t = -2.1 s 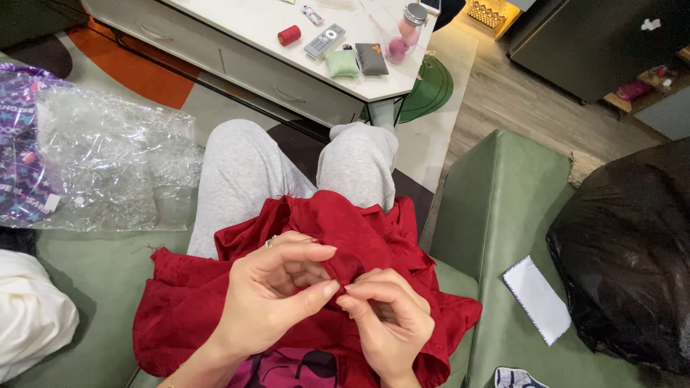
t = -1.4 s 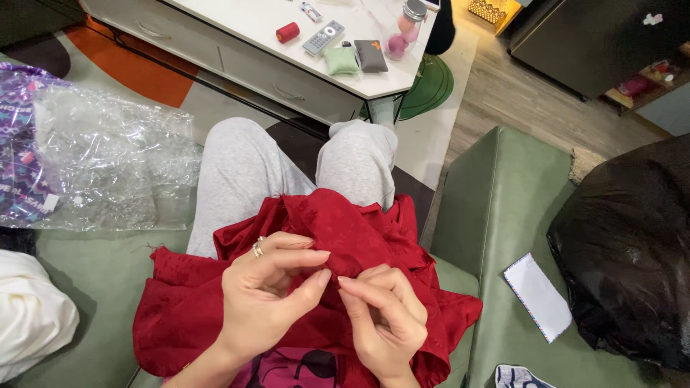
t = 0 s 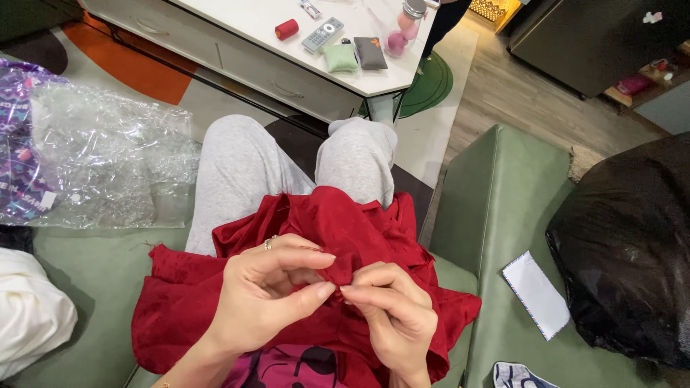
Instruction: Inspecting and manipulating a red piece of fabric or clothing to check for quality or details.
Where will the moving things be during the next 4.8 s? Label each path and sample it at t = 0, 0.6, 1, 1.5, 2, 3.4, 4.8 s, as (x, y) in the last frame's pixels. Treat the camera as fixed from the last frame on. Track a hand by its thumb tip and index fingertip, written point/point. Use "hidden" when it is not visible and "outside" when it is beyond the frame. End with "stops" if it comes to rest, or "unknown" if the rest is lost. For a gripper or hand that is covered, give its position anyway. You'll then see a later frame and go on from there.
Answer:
left hand: (331, 290)/(330, 262) (331, 295)/(334, 267) (332, 285)/(331, 270) (325, 278)/(327, 265) (325, 281)/(326, 270) (337, 288)/(343, 279) (366, 298)/(367, 281)
right hand: (352, 293)/(345, 290) (340, 300)/(346, 296) (345, 298)/(345, 289) (345, 296)/(341, 284) (340, 300)/(341, 287) (344, 289)/(349, 289) (449, 272)/(451, 277)

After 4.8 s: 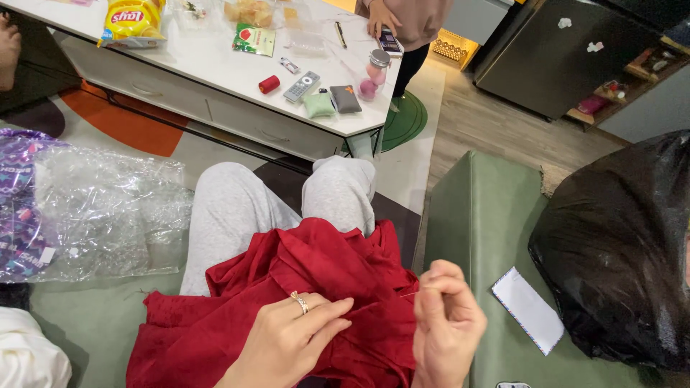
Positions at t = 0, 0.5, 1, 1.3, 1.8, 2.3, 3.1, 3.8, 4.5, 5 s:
red satin garment: (302, 296) (302, 298) (300, 301) (299, 302) (299, 300) (326, 288) (327, 295) (316, 292) (305, 298) (304, 289)
left hand: (350, 319)/(349, 302) (338, 317)/(355, 310) (367, 328)/(354, 330) (371, 332)/(352, 343) (367, 322)/(350, 331) (242, 235)/(240, 215) (272, 257)/(255, 202) (257, 249)/(214, 184) (83, 204)/(62, 189) (372, 352)/(382, 320)
right hand: (424, 287)/(427, 292) (482, 301)/(471, 308) (471, 293)/(470, 302) (486, 288)/(483, 299) (519, 286)/(515, 296) (540, 289)/(540, 287) (368, 205)/(366, 203) (390, 221)/(383, 222) (403, 327)/(392, 298) (381, 335)/(374, 336)

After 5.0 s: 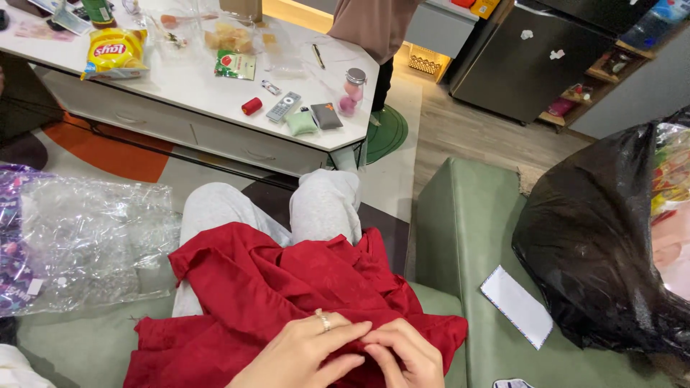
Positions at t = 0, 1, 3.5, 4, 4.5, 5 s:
red satin garment: (291, 302) (294, 301) (305, 310) (311, 314) (313, 313) (334, 311)
left hand: (360, 358)/(368, 326) (362, 339)/(354, 348) (350, 325)/(338, 319) (314, 272)/(298, 261) (291, 250)/(281, 240) (353, 319)/(357, 298)

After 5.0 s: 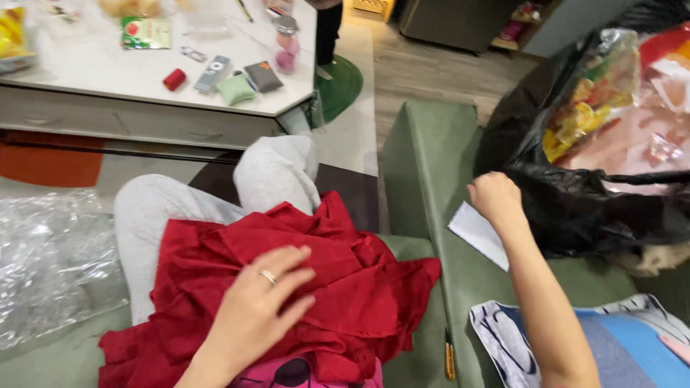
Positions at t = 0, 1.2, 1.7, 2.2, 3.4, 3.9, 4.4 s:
red satin garment: (286, 291) (284, 284) (276, 293) (258, 296) (250, 303) (252, 310) (247, 284)
left hand: (308, 294)/(308, 273) (315, 309)/(326, 287) (316, 295)/(328, 280) (317, 306)/(330, 294) (232, 232)/(231, 243) (219, 229)/(225, 215) (312, 315)/(325, 273)
right hand: (471, 186)/(481, 189) (456, 151)/(450, 150) (427, 167)/(427, 167) (184, 157)/(185, 163) (334, 277)/(326, 264) (343, 266)/(338, 259) (318, 300)/(306, 278)

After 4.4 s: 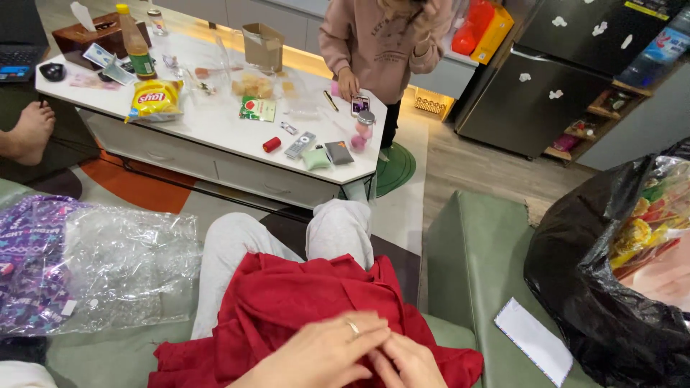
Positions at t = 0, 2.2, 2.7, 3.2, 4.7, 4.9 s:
red satin garment: (313, 318) (299, 331) (298, 334) (305, 339) (315, 343) (314, 342)
left hand: (366, 361)/(384, 322) (374, 372)/(384, 345) (394, 380)/(406, 367) (247, 295)/(271, 287) (166, 269)/(193, 263) (106, 251)/(133, 248)
right hand: (369, 352)/(361, 328) (478, 386)/(457, 377) unknown

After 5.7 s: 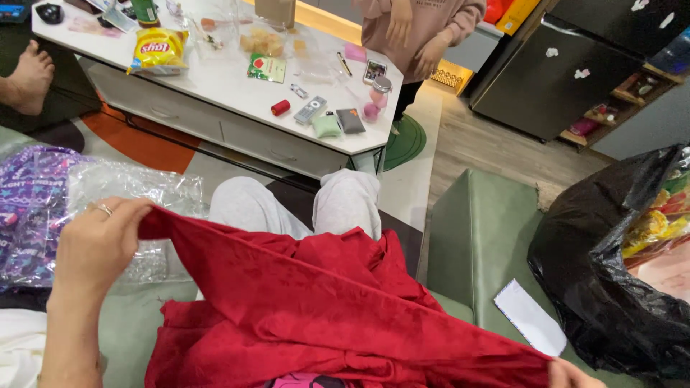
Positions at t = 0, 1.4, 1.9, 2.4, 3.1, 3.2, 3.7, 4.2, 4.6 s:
left hand: (139, 212)/(151, 207) (267, 268)/(281, 263) (253, 252)/(280, 254) (341, 310)/(355, 284) (297, 294)/(316, 291) (291, 288)/(307, 283) (252, 271)/(272, 267) (288, 282)/(300, 280) (292, 265)/(299, 266)

